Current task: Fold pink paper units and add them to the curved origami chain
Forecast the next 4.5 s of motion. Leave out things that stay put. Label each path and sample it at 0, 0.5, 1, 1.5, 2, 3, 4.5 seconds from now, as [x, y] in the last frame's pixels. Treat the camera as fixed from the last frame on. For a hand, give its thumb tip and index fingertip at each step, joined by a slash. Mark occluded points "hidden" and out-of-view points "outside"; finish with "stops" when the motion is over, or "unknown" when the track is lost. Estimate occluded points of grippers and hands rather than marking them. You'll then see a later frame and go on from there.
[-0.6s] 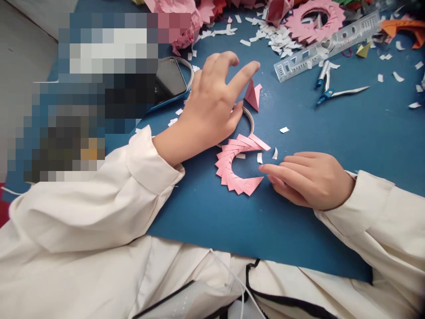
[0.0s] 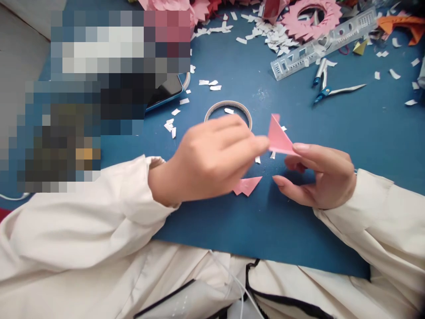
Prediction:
folded pink paper triangle unit: [279, 138] [284, 171] [315, 164] [312, 166] [294, 168] [289, 168] [282, 163]
curved pink origami chain: [244, 184] [246, 156] [241, 137] [244, 120] [241, 117] [253, 135] [248, 126]
left hand: [258, 146]/[266, 149] [249, 189]/[237, 173] [253, 173]/[244, 168] [256, 173]/[254, 161] [253, 168]/[248, 161] [264, 184]/[254, 171] [264, 187]/[255, 169]
right hand: [277, 174]/[275, 159] [281, 173]/[288, 182] [281, 163]/[286, 170] [289, 165]/[278, 170] [274, 172]/[283, 173] [269, 173]/[287, 183] [275, 169]/[281, 181]

